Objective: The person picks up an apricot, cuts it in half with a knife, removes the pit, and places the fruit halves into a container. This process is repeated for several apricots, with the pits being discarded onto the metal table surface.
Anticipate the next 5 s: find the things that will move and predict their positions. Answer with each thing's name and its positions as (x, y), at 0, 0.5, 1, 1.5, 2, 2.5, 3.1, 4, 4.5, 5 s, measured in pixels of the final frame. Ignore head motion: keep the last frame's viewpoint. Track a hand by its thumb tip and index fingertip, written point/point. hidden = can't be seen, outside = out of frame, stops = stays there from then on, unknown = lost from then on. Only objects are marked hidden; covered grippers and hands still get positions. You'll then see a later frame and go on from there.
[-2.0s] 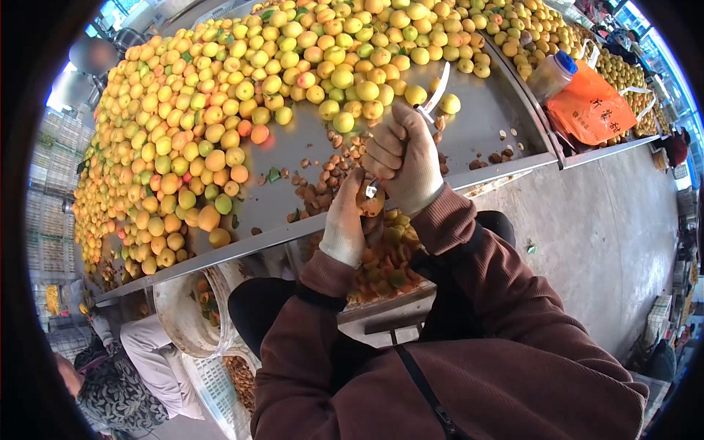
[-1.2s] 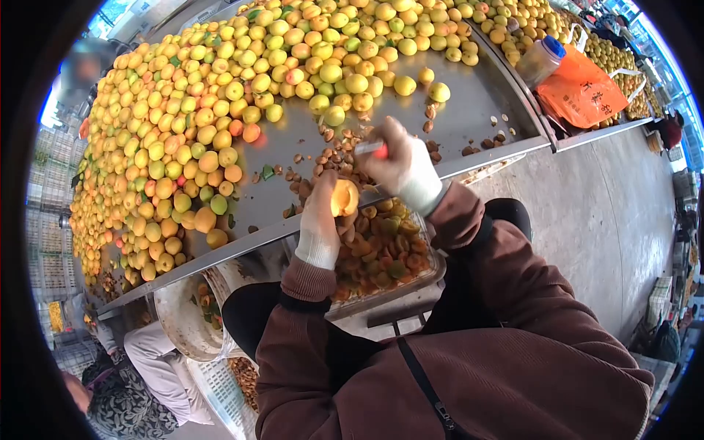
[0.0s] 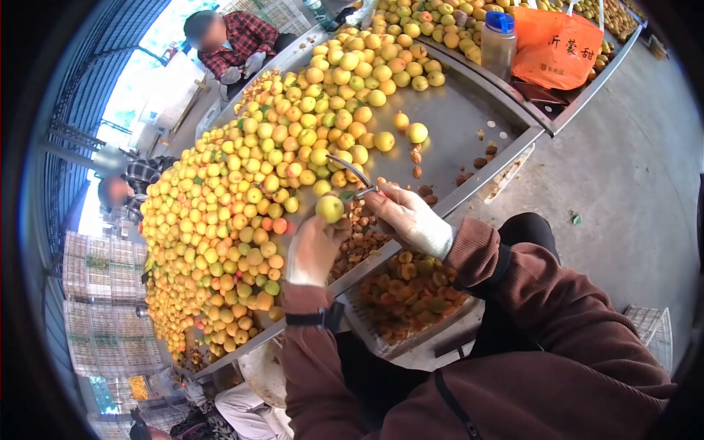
curved knife with red handle: (366, 190) (344, 243) (337, 245) (330, 260) (338, 256) (336, 254) (333, 255) (324, 262) (327, 269) (332, 268)
yellow-green apricot: (329, 208) (330, 256) (324, 261) (308, 256) (316, 251) (313, 248) (310, 248) (305, 254) (309, 263) (313, 264)
left hand: (327, 214)/(338, 202) (323, 267)/(331, 238) (332, 267)/(325, 250) (299, 268)/(304, 241) (309, 264)/(311, 238) (309, 254)/(313, 237) (299, 254)/(316, 238) (281, 262)/(311, 243) (293, 263)/(323, 255) (302, 266)/(307, 254)
right hand: (371, 201)/(369, 207) (346, 251)/(340, 250) (338, 257)/(343, 252) (332, 272)/(336, 264) (339, 268)/(347, 265) (339, 262)/(339, 255) (336, 262)/(338, 264) (330, 268)/(332, 258) (334, 276)/(341, 264) (335, 275)/(340, 270)

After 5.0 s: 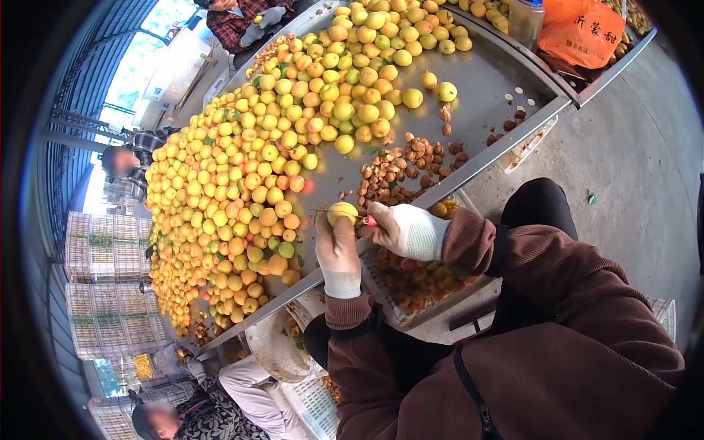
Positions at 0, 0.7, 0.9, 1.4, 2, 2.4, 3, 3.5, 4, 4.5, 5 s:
curved knife with red handle: (363, 220) (370, 228) (369, 227) (371, 230) (360, 193) (367, 175) (365, 240) (364, 216) (378, 287) (367, 203) (364, 205)
yellow-green apricot: (342, 214) (339, 226) (342, 223) (339, 226) (357, 221) hidden hidden hidden hidden (376, 239) (365, 242)
left hand: (332, 214)/(334, 204) (320, 232)/(308, 215) (329, 227)/(341, 212) (349, 227)/(292, 210) (339, 216)/(367, 210) (364, 203)/(366, 202) (372, 232)/(387, 219) (356, 219)/(363, 203) (406, 263)/(407, 247) (349, 235)/(373, 226) (343, 246)/(361, 232)
right hand: (367, 226)/(371, 223) (374, 241)/(385, 231) (373, 238)/(384, 227) (375, 240)/(386, 231) (364, 210)/(374, 199) (366, 188)/(374, 188) (370, 241)/(377, 228) (362, 215)/(375, 210) (379, 279)/(380, 265) (357, 214)/(359, 213) (354, 222)/(354, 221)

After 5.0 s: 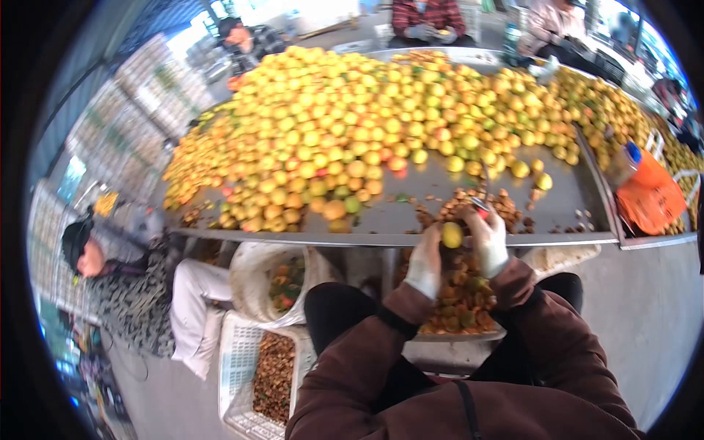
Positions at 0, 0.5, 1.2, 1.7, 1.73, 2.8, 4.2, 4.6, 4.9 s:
curved knife with red handle: (481, 206) (473, 206) (425, 286) (458, 221) (458, 222) (489, 214) (500, 191) (505, 186) (515, 187)
yellow-green apricot: (451, 234) hidden hidden (431, 246) (431, 246) (454, 243) (458, 241) (467, 254) (468, 246)
left hand: (435, 226)/(451, 226) (450, 217)/(444, 222) (428, 276)/(441, 271) (412, 230)/(435, 238) (412, 229)/(437, 235) (441, 227)/(456, 228) (444, 223)/(459, 234) (462, 230)/(465, 240) (458, 219)/(478, 245)
right hand: (466, 212)/(463, 212) (460, 208)/(459, 208) (424, 274)/(428, 269) (444, 225)/(442, 223) (442, 227)/(441, 225) (469, 199)/(472, 209) (477, 187)/(479, 206) (489, 180)/(495, 203) (499, 179)/(499, 204)

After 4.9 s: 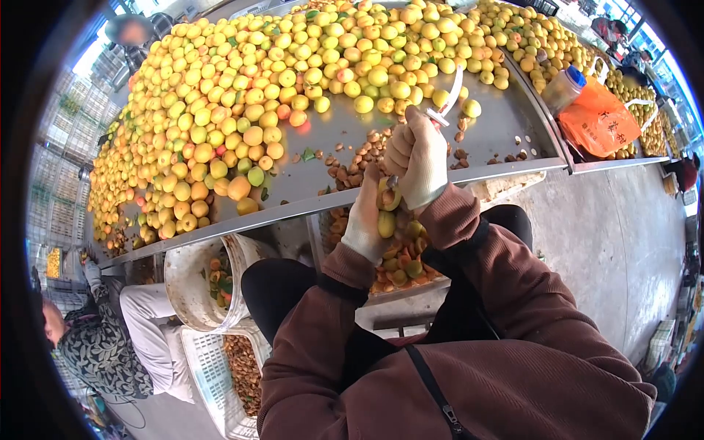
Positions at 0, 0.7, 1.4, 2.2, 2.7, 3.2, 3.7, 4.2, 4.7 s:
curved knife with red handle: (437, 117) (427, 130) (440, 121) (440, 159) (406, 169) (461, 126) (472, 119) (445, 140) (407, 154)
yellow-green apricot: (388, 198) hidden hidden (375, 173) (370, 178) hidden hidden hidden hidden
yellow apricot: (363, 104) (363, 104) (363, 104) (363, 104) (363, 104) (363, 104) (368, 102) (402, 119) (380, 157)
left hand: (370, 168)/(401, 194) (375, 166)/(389, 165) (371, 157)/(383, 149) (356, 152)/(379, 157) (344, 152)/(373, 160) (388, 177)/(391, 173) (377, 112)/(368, 91) (424, 121)/(430, 131) (359, 151)/(393, 147)
right hand: (413, 111)/(418, 140) (399, 118)/(400, 146) (411, 116)/(414, 140) (392, 154)/(403, 165) (390, 176)/(392, 158) (453, 136)/(444, 141) (474, 120)/(458, 132) (449, 152)/(433, 154) (407, 161)/(404, 169)

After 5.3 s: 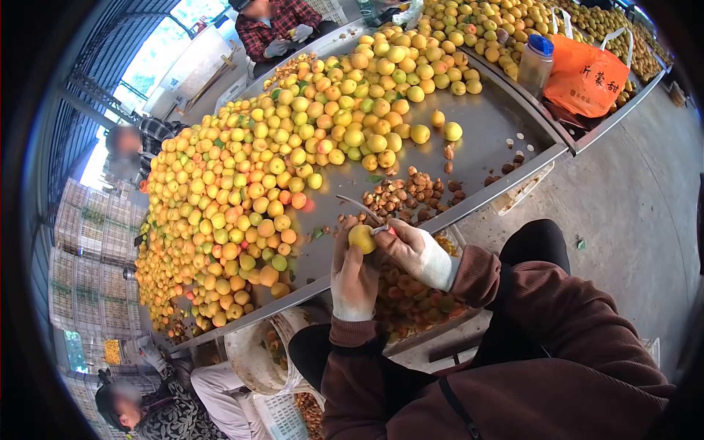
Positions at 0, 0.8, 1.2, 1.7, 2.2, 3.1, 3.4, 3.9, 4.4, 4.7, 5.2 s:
curved knife with red handle: (381, 227) (383, 216) (376, 239) (374, 237) (375, 239) (370, 249) (382, 208) (368, 253) (399, 210) (385, 233) (378, 221)
yellow apricot: (362, 239) (348, 230) (352, 228) (352, 222) (352, 222) (332, 243) (346, 250) (369, 259) (391, 268) (388, 263) (378, 257)
left hand: (354, 246)/(355, 221) (350, 236)/(341, 216) (343, 238)/(347, 212) (341, 224)/(360, 218) (353, 226)/(332, 205) (318, 242)/(347, 227) (366, 235)/(369, 224) (371, 241)/(392, 236) (362, 259)/(386, 267) (366, 256)/(382, 250) (358, 249)/(374, 251)
right hand: (381, 235)/(383, 238) (380, 232)/(388, 228) (375, 253)/(383, 248) (374, 250)/(383, 238) (372, 251)/(380, 240) (375, 254)/(386, 242) (381, 221)/(385, 219) (381, 261)/(390, 251) (390, 222)/(390, 227) (378, 242)/(385, 246) (371, 232)/(370, 235)

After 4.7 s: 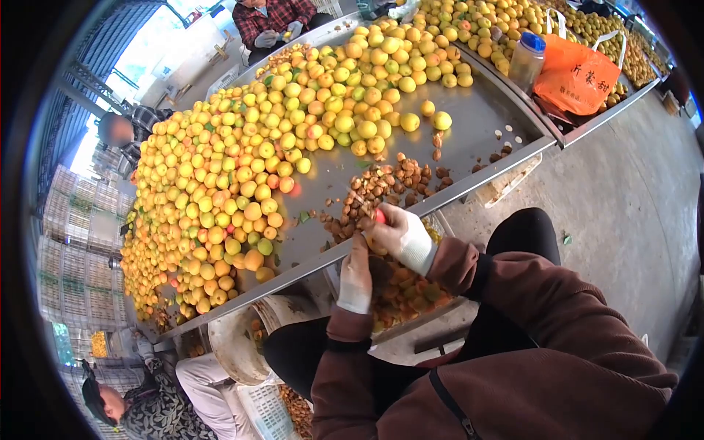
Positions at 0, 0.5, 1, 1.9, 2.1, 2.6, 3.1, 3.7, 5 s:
curved knife with red handle: (373, 212) (366, 200) (387, 171) (385, 165) (380, 150) (373, 175) (407, 153) (409, 152) (363, 214)
yellow apricot: (375, 244) (365, 237) (380, 239) (367, 235) (358, 228) (335, 219) hidden hidden hidden
yellow-orange apricot: (359, 147) (359, 147) (359, 147) (359, 147) (359, 147) (359, 147) (359, 147) (377, 154) (341, 204)
left hand: (354, 236)/(370, 232) (346, 227)/(362, 231) (356, 227)/(374, 232) (347, 220)/(357, 217) (341, 218)/(355, 220) (339, 214)/(338, 205) (358, 165)/(346, 151) (371, 152)/(378, 149) (337, 209)/(335, 194)
right hand: (366, 221)/(373, 226) (359, 210)/(358, 215) (358, 178)/(362, 186) (367, 163)/(379, 182) (362, 150)/(374, 172) (366, 185)/(375, 179) (405, 163)/(403, 171) (410, 158)/(400, 167) (360, 225)/(370, 220)

